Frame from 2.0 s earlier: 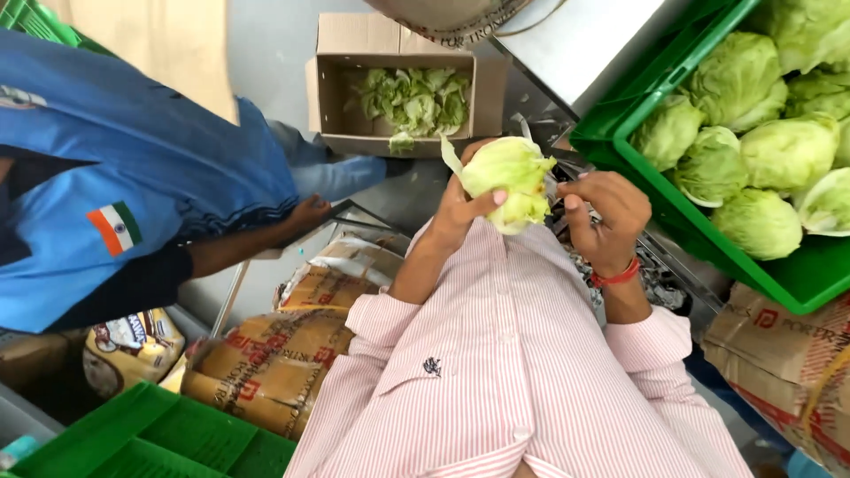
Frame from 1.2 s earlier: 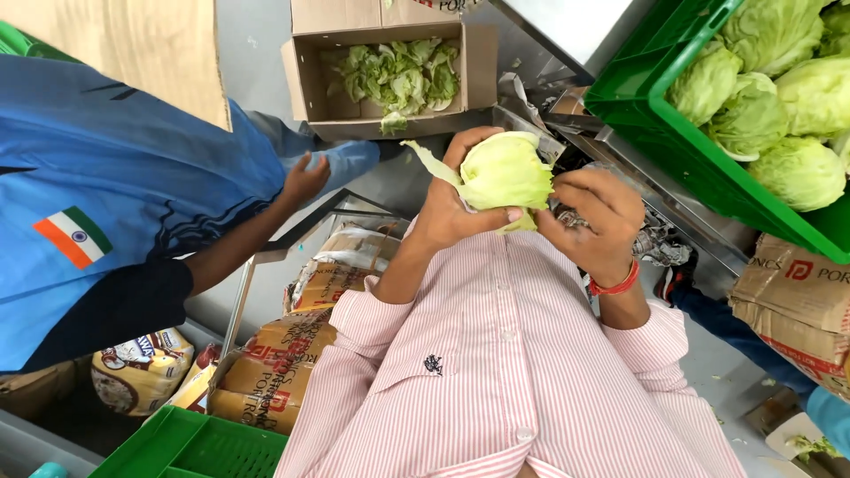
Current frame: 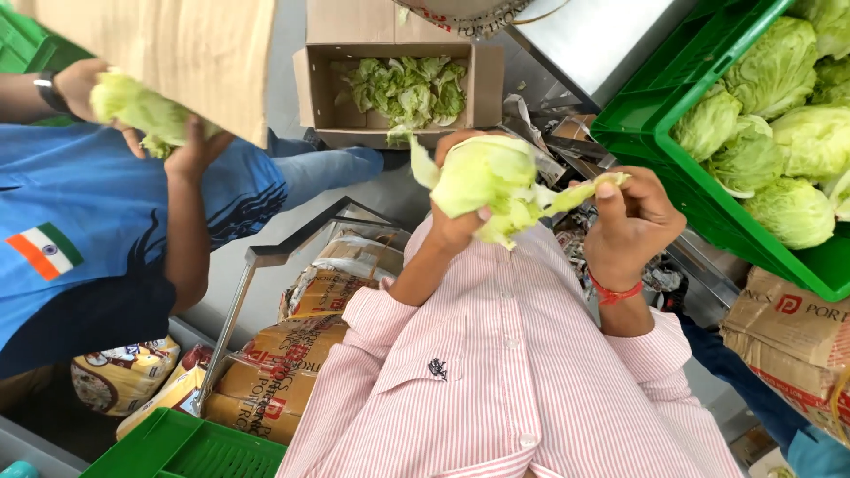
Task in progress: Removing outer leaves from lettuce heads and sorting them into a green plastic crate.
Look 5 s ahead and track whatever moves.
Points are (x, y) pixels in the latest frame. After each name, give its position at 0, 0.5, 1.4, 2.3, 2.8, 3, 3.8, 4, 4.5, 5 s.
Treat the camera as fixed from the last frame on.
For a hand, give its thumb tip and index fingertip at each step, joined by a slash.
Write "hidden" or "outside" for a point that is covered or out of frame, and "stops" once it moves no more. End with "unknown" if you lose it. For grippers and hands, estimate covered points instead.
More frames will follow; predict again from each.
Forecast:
pale green lettuce head: (489, 183) (450, 184) (478, 178) (479, 174) (492, 178) (496, 180) (455, 171) (453, 163) (455, 152) (465, 145)
narrow lettuce leaf piece: (582, 193) (633, 117) hidden hidden hidden hidden hidden hidden hidden hidden
left hand: (498, 210)/(474, 138) (407, 189)/(463, 134) (459, 183)/(486, 127) (463, 182)/(482, 125) (490, 196)/(497, 134) (502, 204)/(490, 135) (422, 181)/(462, 113) (412, 164)/(472, 116) (415, 132)/(484, 115) (420, 134)/(474, 112)
right hand: (608, 181)/(607, 180) (637, 107)/(661, 87) (519, 187)/(520, 177) (506, 201)/(530, 154) (531, 165)/(536, 158) (539, 157)/(544, 155) (559, 87)/(604, 34) (574, 120)/(574, 107) (509, 204)/(526, 179) (542, 151)/(572, 110)

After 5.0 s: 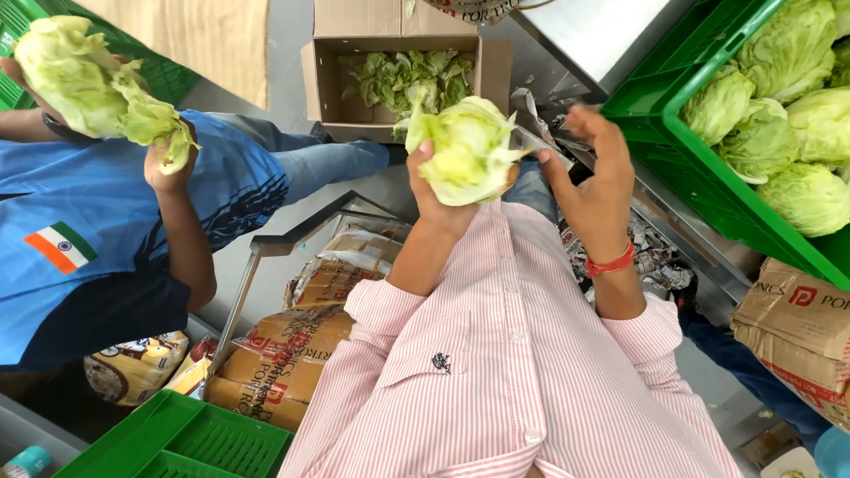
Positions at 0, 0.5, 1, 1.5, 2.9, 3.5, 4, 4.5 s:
pale green lettuce head: (465, 151) (540, 155) (560, 152) (595, 139) (537, 156) (530, 169) (531, 203) (523, 187)
left hand: (419, 142)/(473, 118) (466, 149)/(501, 114) (525, 170)/(520, 147) (461, 141)/(465, 130) (528, 196)/(536, 141) (537, 204)/(531, 127) (521, 235)/(553, 167) (497, 191)/(530, 171)
right hand: (542, 155)/(572, 114) (517, 201)/(543, 129) (559, 180)/(561, 137) (640, 159)/(578, 124) (551, 193)/(572, 138) (588, 162)/(579, 155) (642, 144)/(613, 154) (544, 239)/(545, 203)

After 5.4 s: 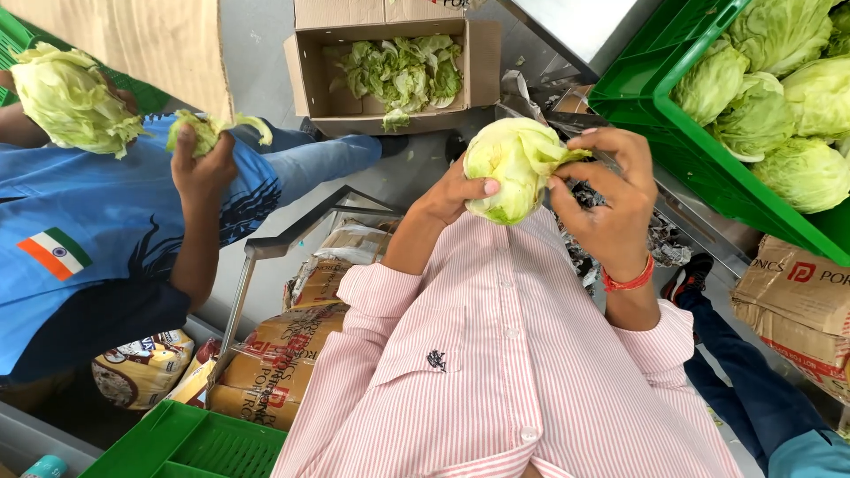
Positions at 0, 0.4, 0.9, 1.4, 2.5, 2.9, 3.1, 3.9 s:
pale green lettuce head: (511, 169) (508, 169) (499, 149) (483, 136) (508, 172) (508, 172) (512, 177) (509, 156)
left hand: (494, 187)/(514, 142) (507, 205)/(517, 121) (475, 175)/(490, 122) (440, 144)/(490, 117) (500, 207)/(508, 120) (502, 212)/(505, 120) (503, 226)/(508, 127) (532, 213)/(494, 107)
right hand: (554, 184)/(562, 172) (548, 181)/(559, 169) (557, 178)/(565, 177) (569, 195)/(587, 208) (552, 186)/(553, 168) (550, 189)/(549, 170) (554, 200)/(550, 186) (616, 168)/(608, 172)

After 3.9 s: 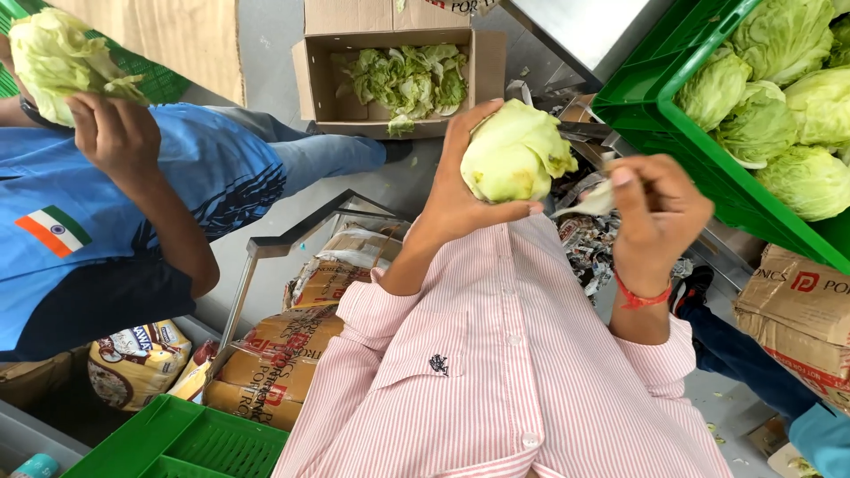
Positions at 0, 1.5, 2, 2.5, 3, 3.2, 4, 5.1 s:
pale green lettuce head: (513, 155) (405, 143) (574, 208) (664, 185) outside outside outside outside
green lettuce head: hidden hidden hidden hidden hidden hidden outside (589, 120)
left hand: (535, 213)/(498, 106) (411, 174)/(382, 134) (567, 231)/(556, 173) (555, 169)/(563, 146) (671, 125)/(671, 121) (701, 109)/(699, 105) (656, 142)/(653, 138) (582, 159)/(571, 122)
right hand: (618, 169)/(611, 172) (519, 119)/(516, 113) (598, 213)/(583, 181) (800, 219)/(731, 139) outside outside outside (637, 152)/(610, 122)

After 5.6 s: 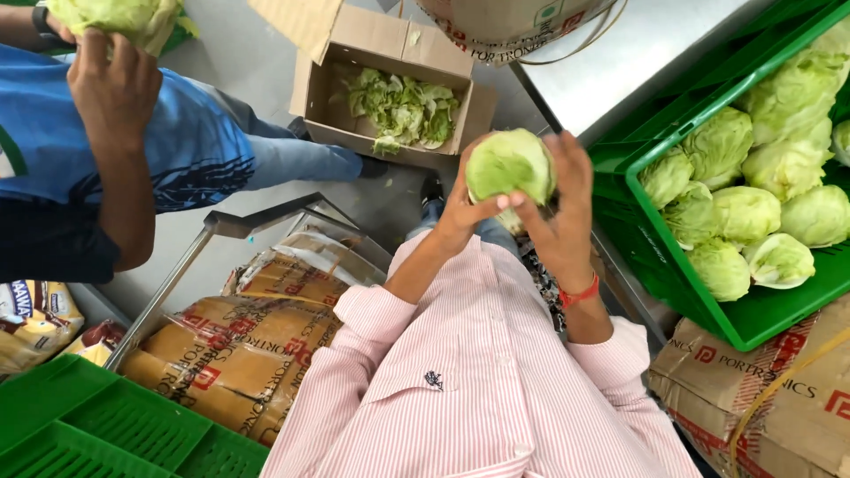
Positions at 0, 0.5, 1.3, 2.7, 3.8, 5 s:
green lettuce head: (509, 173) (503, 177) (493, 167) (493, 168) (520, 193) (516, 183)
bunch of outer lettuce leaves: hidden hidden hidden (553, 208) (588, 195) (584, 197)
left hand: (503, 201)/(495, 143) (512, 213)/(481, 145) (471, 180)/(491, 166) (442, 171)/(491, 167) (513, 205)/(521, 146) (497, 184)/(511, 146)
right hand: (523, 195)/(561, 145) (545, 172)/(545, 150) (515, 195)/(525, 171) (527, 200)/(533, 191) (581, 184)/(574, 181) (586, 192)/(559, 203)

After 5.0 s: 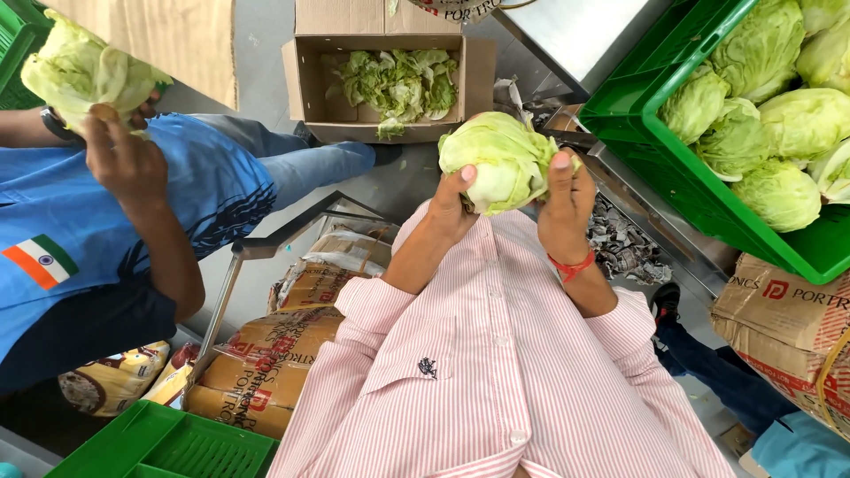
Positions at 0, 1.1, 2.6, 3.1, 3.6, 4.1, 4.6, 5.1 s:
green lettuce head: (494, 163) (448, 171) (446, 160) (473, 162) (491, 194) (429, 239) (468, 241) (462, 256)
bunch of outer lettuce leaves: (567, 162) (557, 162) (546, 176) (531, 196) (583, 146) (680, 132) (516, 178) (566, 147)
left hand: (470, 170)/(487, 125) (426, 142)/(476, 137) (390, 133)/(465, 115) (424, 139)/(478, 128) (443, 161)/(497, 156) (425, 204)/(476, 201) (440, 228)/(488, 195) (428, 243)/(490, 220)
right hand: (565, 157)/(544, 174) (526, 169)/(545, 138) (540, 188)/(534, 155) (508, 177)/(502, 169) (608, 135)/(603, 126) (707, 122)/(711, 99) (511, 178)/(509, 177) (581, 129)/(573, 132)

